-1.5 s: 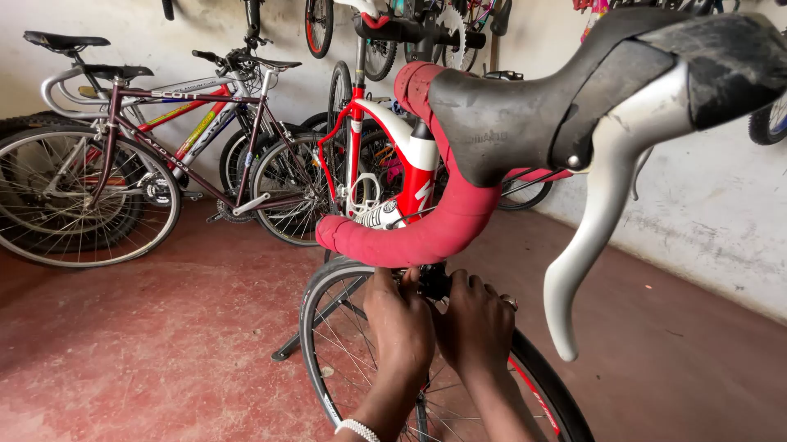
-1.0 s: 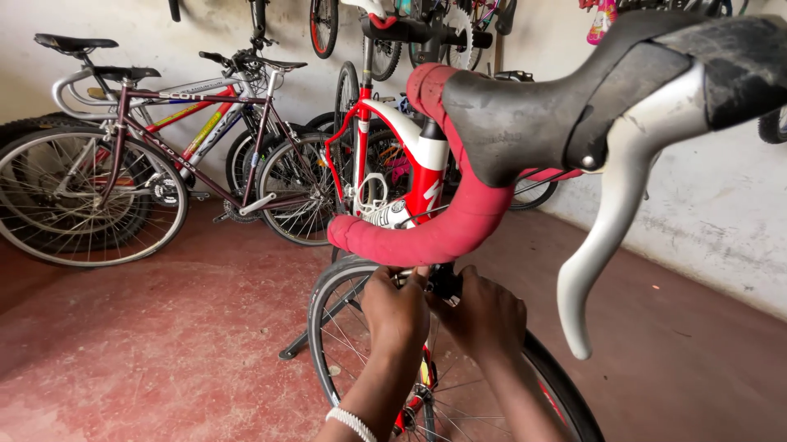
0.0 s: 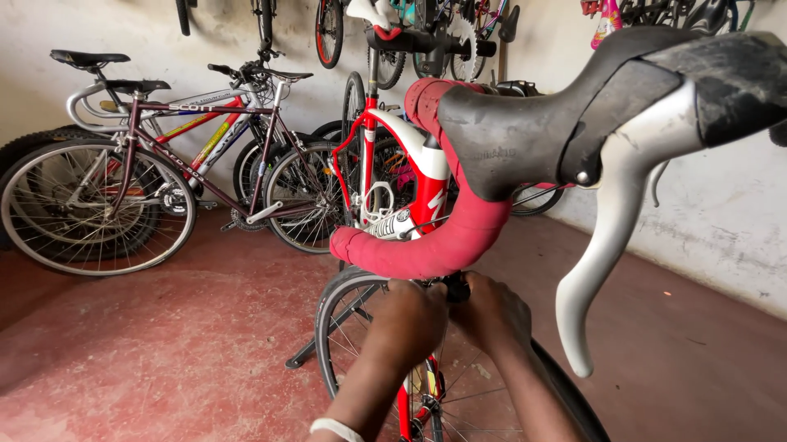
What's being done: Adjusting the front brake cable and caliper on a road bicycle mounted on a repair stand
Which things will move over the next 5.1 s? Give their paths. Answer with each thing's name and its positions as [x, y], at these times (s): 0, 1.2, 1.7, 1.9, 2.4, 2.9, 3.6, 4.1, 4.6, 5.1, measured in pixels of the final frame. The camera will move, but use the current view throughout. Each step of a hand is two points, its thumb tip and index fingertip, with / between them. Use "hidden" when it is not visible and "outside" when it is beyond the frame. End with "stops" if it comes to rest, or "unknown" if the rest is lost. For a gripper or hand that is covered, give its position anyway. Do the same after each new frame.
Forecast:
folding hex key multi-tool: [424, 284] hidden [413, 293] [412, 292] [416, 290] [416, 292] [410, 301] stops
left hand: [428, 309]/[421, 303] [405, 282]/[414, 290] [403, 286]/[414, 302] [404, 283]/[415, 297] [423, 276]/[435, 289] [425, 276]/[431, 296] [418, 279]/[424, 297] [421, 277]/[426, 297] [421, 279]/[424, 297] [408, 310]/[418, 307]
right hand: [465, 302]/[459, 290] [434, 305]/[456, 293] [431, 307]/[461, 284] [439, 306]/[457, 283] [448, 292]/[455, 278] [436, 309]/[462, 284] [438, 308]/[466, 319] [440, 310]/[454, 313] [444, 307]/[458, 322] [441, 310]/[456, 322]

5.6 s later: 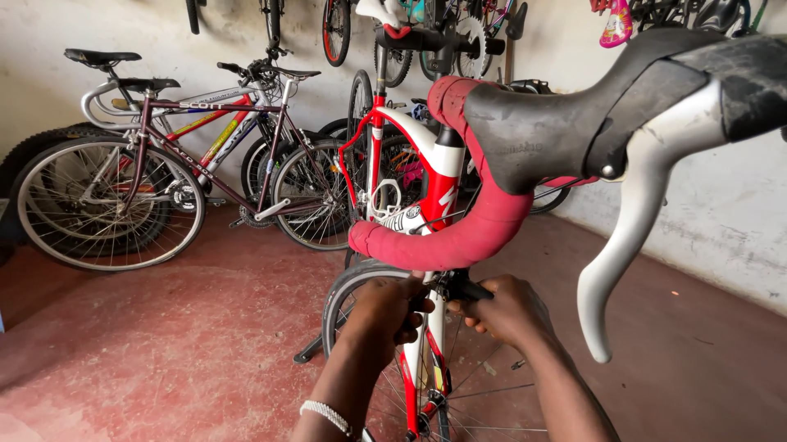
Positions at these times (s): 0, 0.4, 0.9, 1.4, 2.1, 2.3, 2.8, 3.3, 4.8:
folding hex key multi-tool: [416, 295] [420, 286] [421, 292] [423, 291] [411, 320] [411, 319] [402, 283] [405, 283] [424, 300]
left hand: [423, 275]/[425, 292] [438, 296]/[430, 286] [438, 295]/[427, 304] [435, 293]/[426, 298] [433, 301]/[426, 306] [430, 305]/[427, 305] [428, 287]/[420, 283] [401, 267]/[411, 277] [430, 280]/[433, 293]
right hand: [451, 307]/[464, 319] [463, 312]/[463, 320] [456, 299]/[469, 309] [454, 296]/[476, 305] [457, 298]/[470, 311] [459, 297]/[469, 314] [453, 292]/[475, 315] [448, 288]/[475, 316] [449, 295]/[472, 314]

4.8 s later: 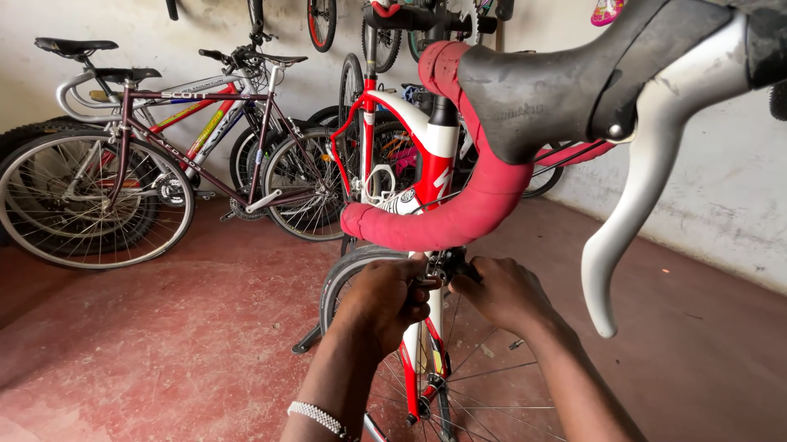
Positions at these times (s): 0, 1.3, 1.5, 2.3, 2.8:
red and white road bicycle: [434, 182] [436, 181] [434, 180] [420, 191] [409, 187]
folding hex key multi-tool: [424, 281] [417, 270] [413, 270] [372, 283] [374, 283]
left hand: [430, 260]/[433, 274] [428, 281]/[426, 290] [428, 281]/[426, 295] [373, 276]/[378, 275] [366, 281]/[367, 280]
right hand: [449, 275]/[472, 293] [450, 273]/[473, 295] [449, 275]/[472, 294] [491, 346]/[504, 360] [485, 339]/[491, 354]

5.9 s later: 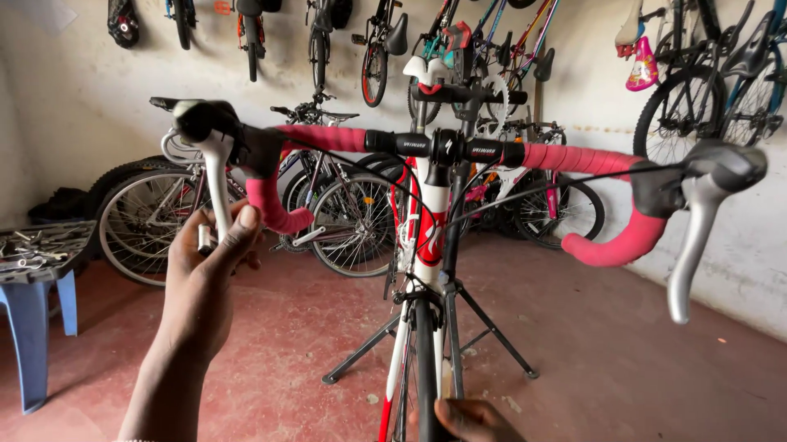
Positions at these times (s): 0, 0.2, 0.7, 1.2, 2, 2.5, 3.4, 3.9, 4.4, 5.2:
folding hex key multi-tool: [205, 238] [194, 236] [194, 240] [193, 247] [204, 250] [216, 265] [216, 273] [210, 269] [216, 265] [210, 271]
left hand: [251, 215]/[254, 209] [224, 205]/[245, 200] [248, 204]/[223, 243] [244, 208]/[218, 249] [254, 243]/[253, 187] [244, 231]/[256, 185] [225, 212]/[247, 182] [217, 208]/[242, 176] [212, 196]/[231, 170] [215, 208]/[224, 183]
right hand: [437, 401]/[414, 423] [441, 400]/[432, 438] outside [697, 295]/[630, 278] [657, 248]/[631, 258] [662, 245]/[634, 245] [650, 258]/[632, 270] unknown

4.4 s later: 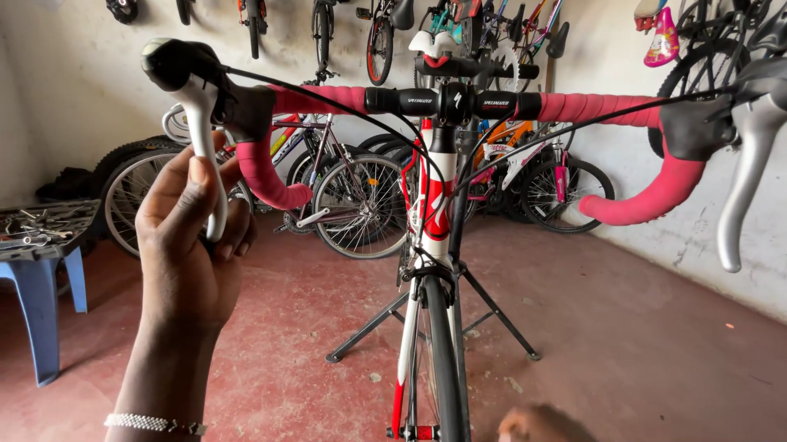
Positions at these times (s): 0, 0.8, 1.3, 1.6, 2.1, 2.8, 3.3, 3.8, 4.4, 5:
red and white road bicycle: [437, 215] [429, 223] [430, 223] [430, 222] [431, 224] stops
folding hex key multi-tool: [209, 239] [203, 246] [206, 247] [208, 247] [208, 249] [207, 258] [209, 259] [209, 259] [212, 269] [214, 266]
left hand: [201, 165]/[223, 139] [205, 178]/[217, 153] [203, 176]/[228, 161] [203, 175]/[222, 156] [204, 177]/[227, 159] [202, 182]/[238, 174] [205, 183]/[242, 183] [204, 184]/[237, 174] [203, 202]/[262, 175] [213, 208]/[261, 172]
right hand: [516, 427]/[510, 432] [487, 419]/[524, 429] [478, 414]/[497, 421] [467, 408]/[472, 425] [483, 380]/[491, 387] [697, 243]/[635, 213] [691, 240]/[632, 210] [689, 235]/[629, 210] [655, 235]/[633, 215] [652, 239]/[638, 224]

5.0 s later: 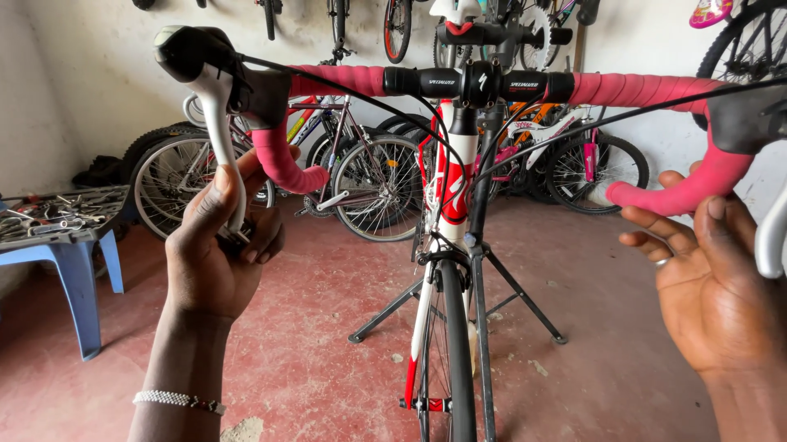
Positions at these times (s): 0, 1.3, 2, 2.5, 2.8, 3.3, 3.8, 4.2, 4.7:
red and white road bicycle: [454, 199] [454, 200] [453, 200] [453, 203] [452, 203] [444, 199] [441, 197] [437, 203] [441, 204]
folding hex key multi-tool: [232, 238] [232, 237] [233, 238] [245, 235] [228, 242] [231, 228] [228, 219] [226, 224] [230, 229]
left hand: [228, 176]/[277, 141] [228, 173]/[280, 142] [231, 176]/[279, 143] [256, 172]/[276, 179] [230, 172]/[268, 139] [218, 148]/[267, 130] [200, 136]/[261, 130] [189, 146]/[253, 130] [199, 154]/[255, 137]
right hand: [710, 207]/[692, 191] [698, 209]/[676, 187] [690, 213]/[678, 193] [685, 216]/[679, 192] [632, 262]/[640, 255] unknown

